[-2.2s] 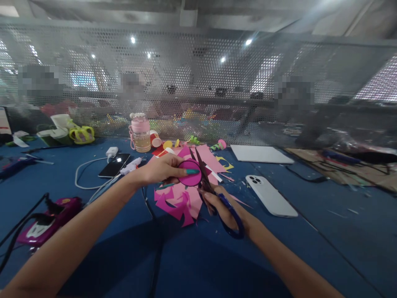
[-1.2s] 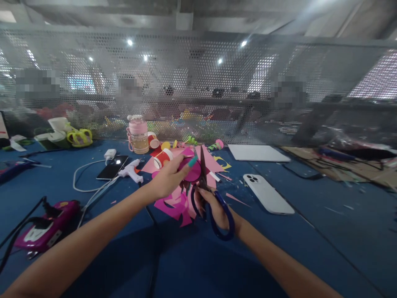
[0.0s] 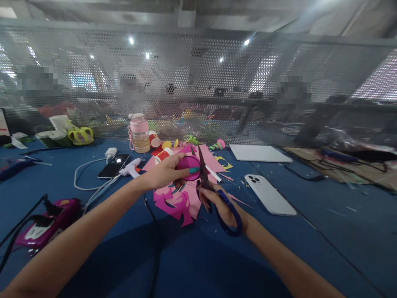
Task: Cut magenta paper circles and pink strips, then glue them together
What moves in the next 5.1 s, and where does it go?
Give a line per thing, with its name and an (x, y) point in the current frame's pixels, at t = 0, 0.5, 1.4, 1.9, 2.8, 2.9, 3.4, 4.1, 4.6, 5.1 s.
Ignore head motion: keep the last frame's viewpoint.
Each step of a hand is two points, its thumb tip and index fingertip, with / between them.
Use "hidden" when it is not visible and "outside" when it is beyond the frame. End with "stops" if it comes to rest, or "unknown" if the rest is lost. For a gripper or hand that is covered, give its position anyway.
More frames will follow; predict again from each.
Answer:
left hand: (194, 172)/(190, 169) (196, 174)/(191, 171) (195, 173)/(194, 168) (194, 176)/(196, 165) (192, 164)/(189, 167) (192, 164)/(190, 167) (193, 162)/(188, 168) (201, 166)/(191, 180) (198, 168)/(189, 184) (200, 169)/(190, 181)

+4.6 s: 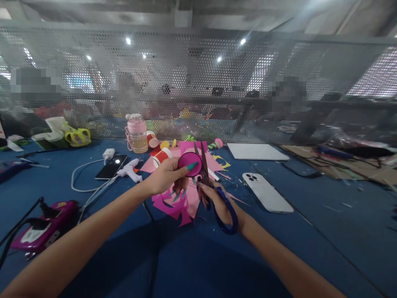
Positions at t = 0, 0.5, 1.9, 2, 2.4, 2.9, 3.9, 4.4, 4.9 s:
blue-handled scissors: (208, 185) (209, 184) (209, 186) (209, 186) (208, 185) (207, 186) (204, 189) (204, 191) (203, 193)
magenta paper circle with black outline: (190, 164) (191, 165) (190, 166) (190, 166) (188, 166) (186, 166) (180, 168) (175, 170) (176, 172)
left hand: (195, 168)/(186, 183) (197, 169)/(187, 181) (197, 170)/(184, 184) (197, 170)/(184, 183) (197, 171)/(181, 180) (194, 172)/(177, 182) (185, 175)/(172, 178) (177, 178)/(165, 180) (179, 179)/(164, 182)
right hand: (197, 181)/(201, 195) (198, 182)/(201, 192) (197, 182)/(202, 196) (197, 183)/(202, 196) (197, 184)/(200, 196) (196, 185)/(201, 197) (194, 188)/(205, 202) (194, 192)/(204, 202) (193, 192)/(205, 206)

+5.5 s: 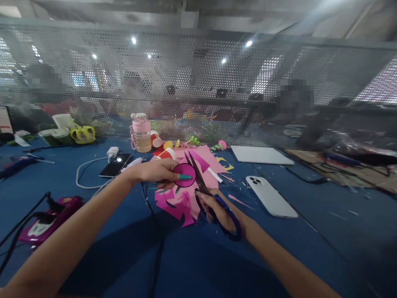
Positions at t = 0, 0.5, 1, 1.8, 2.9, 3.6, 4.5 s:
blue-handled scissors: (207, 193) (206, 195) (212, 184) (210, 184) (210, 185) (214, 181) (206, 189)
magenta paper circle with black outline: (184, 175) (180, 178) (185, 162) (193, 164) (193, 165) (191, 162) (184, 174)
magenta paper piece with round cutout: (198, 161) (185, 195) (179, 215) stops
left hand: (188, 182)/(167, 190) (185, 184)/(161, 188) (191, 169)/(183, 178) (198, 171)/(194, 178) (200, 171)/(194, 179) (199, 171)/(190, 171) (186, 178)/(180, 182)
right hand: (196, 191)/(204, 206) (194, 196)/(210, 207) (200, 180)/(204, 194) (200, 181)/(203, 196) (201, 182)/(204, 194) (203, 177)/(210, 192) (196, 190)/(204, 205)

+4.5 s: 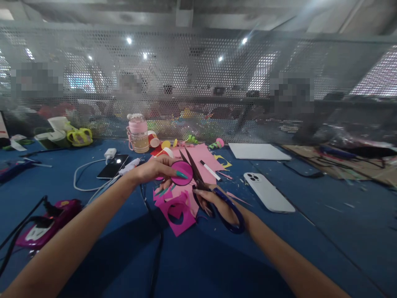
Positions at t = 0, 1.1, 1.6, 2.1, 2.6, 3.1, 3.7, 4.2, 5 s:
blue-handled scissors: (203, 187) (213, 181) (222, 177) (209, 181) (209, 180) (209, 180) stops
magenta paper circle with black outline: (181, 173) (188, 185) (194, 169) (190, 160) (190, 162) (190, 162) (189, 163) (188, 163) (187, 160)
left hand: (183, 177)/(177, 181) (187, 191)/(175, 191) (201, 174)/(190, 170) (195, 166)/(186, 161) (195, 168)/(185, 164) (195, 167)/(185, 163) (194, 170)/(186, 165) (195, 170)/(185, 165) (193, 166)/(187, 161)
right hand: (194, 188)/(202, 203) (196, 183)/(198, 189) (200, 172)/(203, 178) (198, 178)/(200, 192) (198, 178)/(205, 192) (198, 179)/(204, 190) (198, 180)/(204, 192) (199, 182)/(204, 192) (197, 181)/(200, 196)

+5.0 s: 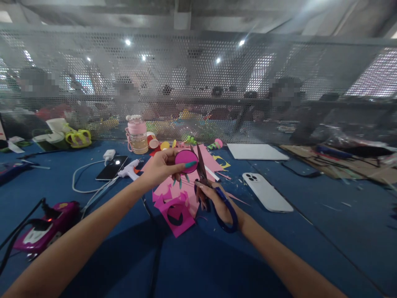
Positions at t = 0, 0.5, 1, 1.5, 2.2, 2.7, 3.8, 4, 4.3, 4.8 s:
blue-handled scissors: (207, 184) (207, 183) (207, 183) (207, 182) (207, 183) (207, 183) (207, 182) (207, 183) (207, 183) (219, 177)
magenta paper circle with black outline: (186, 161) (188, 163) (188, 164) (188, 163) (188, 163) (188, 163) (186, 162) (185, 163) (183, 161) (190, 181)
left hand: (192, 167)/(186, 162) (195, 170)/(185, 165) (194, 170)/(185, 165) (194, 169)/(184, 164) (194, 169)/(185, 165) (193, 169)/(185, 165) (192, 168)/(185, 164) (190, 169)/(184, 164) (189, 169)/(182, 165) (190, 187)/(181, 184)
right hand: (196, 182)/(199, 197) (198, 180)/(198, 196) (198, 182)/(199, 196) (198, 180)/(198, 196) (197, 180)/(200, 194) (198, 181)/(199, 195) (196, 182)/(205, 198) (197, 182)/(205, 198) (197, 181)/(206, 200) (201, 179)/(201, 182)

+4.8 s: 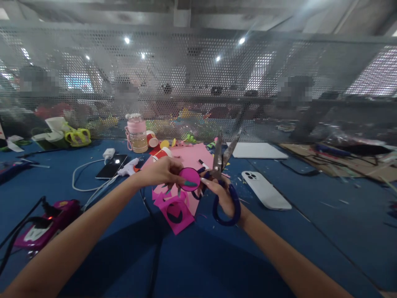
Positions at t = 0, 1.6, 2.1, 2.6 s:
magenta paper circle with black outline: (189, 179) (172, 159) (173, 168) (174, 177)
magenta paper piece with round cutout: (176, 213) (176, 213) (178, 213) (184, 210)
jagged magenta paper scrap: (161, 198) (161, 198) (162, 205) (165, 210)
left hand: (189, 185)/(181, 182) (170, 166)/(170, 153) (176, 214)/(184, 186) (177, 222)/(187, 201)
right hand: (200, 177)/(200, 180) (201, 172)/(203, 182) (211, 165)/(213, 177) (209, 167)/(205, 171)

